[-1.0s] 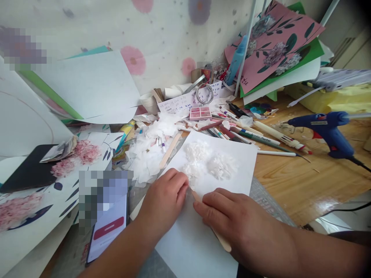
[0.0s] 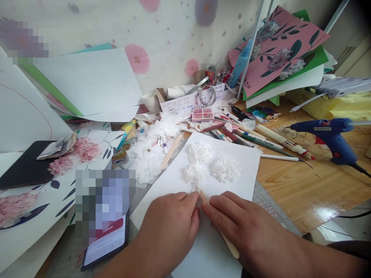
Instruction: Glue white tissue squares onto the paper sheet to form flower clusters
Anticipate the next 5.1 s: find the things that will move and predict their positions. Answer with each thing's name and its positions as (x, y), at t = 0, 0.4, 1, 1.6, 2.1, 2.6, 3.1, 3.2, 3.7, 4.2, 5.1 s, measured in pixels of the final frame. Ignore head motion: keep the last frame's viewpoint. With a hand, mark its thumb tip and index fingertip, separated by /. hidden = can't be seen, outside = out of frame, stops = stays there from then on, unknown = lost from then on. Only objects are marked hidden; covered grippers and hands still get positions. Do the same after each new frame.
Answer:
pointed wooden craft stick: (218, 224) (235, 222) (198, 175) (171, 141) (178, 145) (224, 187) (239, 236) (243, 234) (214, 218) (213, 219) (210, 220)
white tissue square: hidden hidden (153, 165) (159, 161) (171, 166) (190, 188) (190, 192) (191, 193) (194, 188) stops
left hand: (195, 207)/(202, 204) (193, 213)/(194, 222) (222, 259)/(210, 271) (157, 170)/(159, 168) (166, 175)/(165, 168) (183, 187)/(183, 189) (186, 185)/(185, 189) (187, 189)/(185, 193) (189, 188)/(191, 191) (186, 201)/(196, 199) (185, 205)/(193, 197)
right hand: (230, 230)/(202, 215) (234, 224)/(211, 214) (164, 168)/(159, 170) (161, 160)/(168, 163) (175, 161)/(179, 164) (204, 152)/(200, 176) (230, 236)/(213, 240) (232, 240)/(215, 238) (219, 221)/(201, 215) (215, 231)/(201, 216) (213, 228)/(202, 218)

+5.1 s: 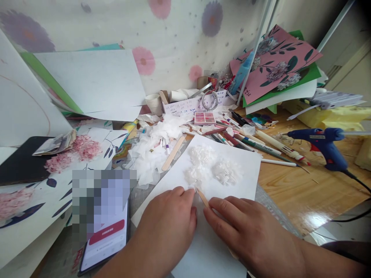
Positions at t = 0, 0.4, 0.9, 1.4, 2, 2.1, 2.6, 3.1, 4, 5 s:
pointed wooden craft stick: (216, 222) (218, 220) (222, 225) (221, 227) (221, 227) (222, 227) (227, 227) (224, 225) (210, 212) (234, 214)
white tissue square: hidden hidden hidden hidden hidden hidden (192, 187) (194, 187) (194, 186) (200, 187)
left hand: (190, 206)/(196, 199) (192, 212)/(199, 208) (193, 216)/(193, 218) (165, 205)/(172, 206) (171, 203)/(171, 207) (170, 200)/(171, 208) (190, 186)/(183, 188) (190, 182)/(193, 184) (186, 184)/(190, 188) (190, 184)/(197, 187)
right hand: (219, 229)/(207, 220) (226, 233)/(208, 219) (229, 240)/(207, 217) (231, 239)/(207, 223) (229, 239)/(210, 222) (229, 238)/(210, 219) (235, 231)/(215, 222) (227, 228)/(210, 218) (213, 223)/(202, 215) (230, 215)/(216, 208)

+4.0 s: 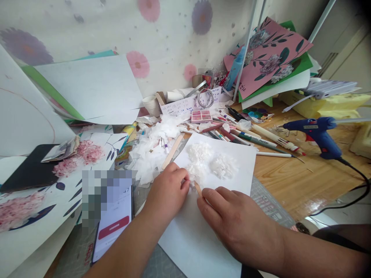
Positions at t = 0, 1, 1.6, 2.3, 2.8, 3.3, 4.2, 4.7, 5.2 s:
pointed wooden craft stick: (208, 205) (228, 204) (228, 193) (254, 153) hidden hidden hidden (230, 162) (218, 172)
white tissue square: hidden hidden hidden hidden (146, 175) (147, 173) (199, 180) (201, 180) (202, 181)
left hand: (185, 181)/(189, 184) (188, 180)/(195, 183) (184, 182)/(189, 186) (222, 227)/(210, 242) (227, 230)/(209, 243) (168, 190)/(177, 194) (196, 178)/(196, 180) (197, 175)/(196, 182) (199, 174)/(197, 184)
right hand: (210, 215)/(200, 208) (224, 205)/(211, 200) (228, 197)/(214, 191) (235, 153)/(230, 165) (157, 171)/(150, 177) (158, 175)/(158, 175) (202, 176)/(205, 176) (231, 148)/(227, 166) (213, 171)/(214, 178)

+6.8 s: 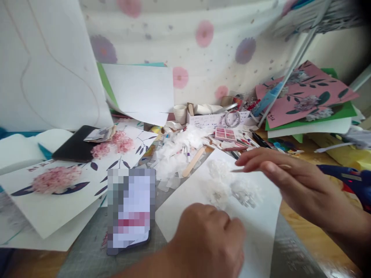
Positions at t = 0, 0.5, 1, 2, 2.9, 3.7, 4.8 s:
pointed wooden craft stick: (261, 168) hidden hidden (239, 195) hidden hidden (248, 198)
white tissue square: hidden hidden hidden hidden hidden (202, 167) (214, 184)
left hand: (229, 234)/(228, 243) (207, 204)/(216, 208) (218, 192)/(215, 193) (215, 193)/(215, 199) (249, 256)/(236, 253) (196, 168)/(197, 154) (210, 181)/(208, 186)
right hand: (255, 163)/(241, 172) (174, 177)/(181, 179) (229, 193)/(230, 195) (235, 192)/(234, 199) (223, 157)/(228, 173) (208, 172)/(212, 172) (244, 201)/(235, 200)

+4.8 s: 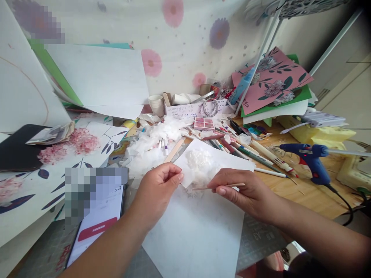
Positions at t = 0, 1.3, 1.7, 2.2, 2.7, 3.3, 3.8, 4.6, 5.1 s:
pointed wooden craft stick: (219, 186) (235, 179) (216, 186) (215, 192) (227, 195) (227, 194) (224, 203) (188, 162) (173, 145)
white tissue square: (188, 177) (197, 186) (196, 186) (195, 188) (195, 189) (197, 190) (193, 191) hidden hidden
white tissue square: hidden hidden hidden hidden hidden hidden hidden (156, 154) (166, 161)
left hand: (184, 174)/(183, 179) (191, 183)/(191, 187) (191, 182)/(191, 187) (183, 189)/(190, 190) (184, 192)/(194, 188) (186, 196)/(193, 197) (186, 197)/(194, 188) (196, 215)/(196, 220) (164, 179)/(168, 173)
right hand: (215, 189)/(207, 190) (230, 175)/(225, 185) (209, 187)/(205, 189) (210, 194)/(205, 196) (224, 199)/(214, 196) (223, 197)/(212, 193) (221, 208)/(210, 203) (157, 156)/(160, 155) (168, 160)/(170, 160)

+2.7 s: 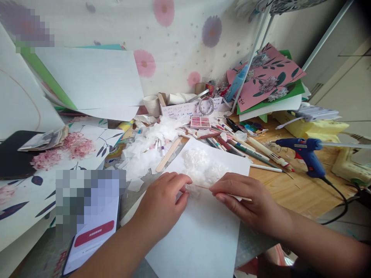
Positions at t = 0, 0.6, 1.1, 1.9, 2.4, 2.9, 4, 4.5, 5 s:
pointed wooden craft stick: (223, 193) (223, 192) (220, 201) (184, 162) (168, 145) (215, 161) (248, 183) (215, 179) (215, 182)
white tissue square: hidden hidden hidden (152, 155) (162, 161) (195, 179) (196, 184) stops
left hand: (181, 192)/(191, 188) (184, 196)/(191, 197) (183, 196)/(192, 187) (192, 214)/(192, 220) (159, 180)/(163, 174) (189, 177)/(187, 187) (192, 181)/(192, 186) (192, 180)/(189, 185) (183, 187)/(188, 188)
right hand: (220, 198)/(210, 195) (219, 195)/(208, 192) (217, 207)/(207, 202) (153, 157)/(157, 156) (164, 160)/(166, 161) (205, 178)/(208, 179) (232, 152)/(226, 173) (209, 179)/(206, 184) (206, 181)/(205, 189)

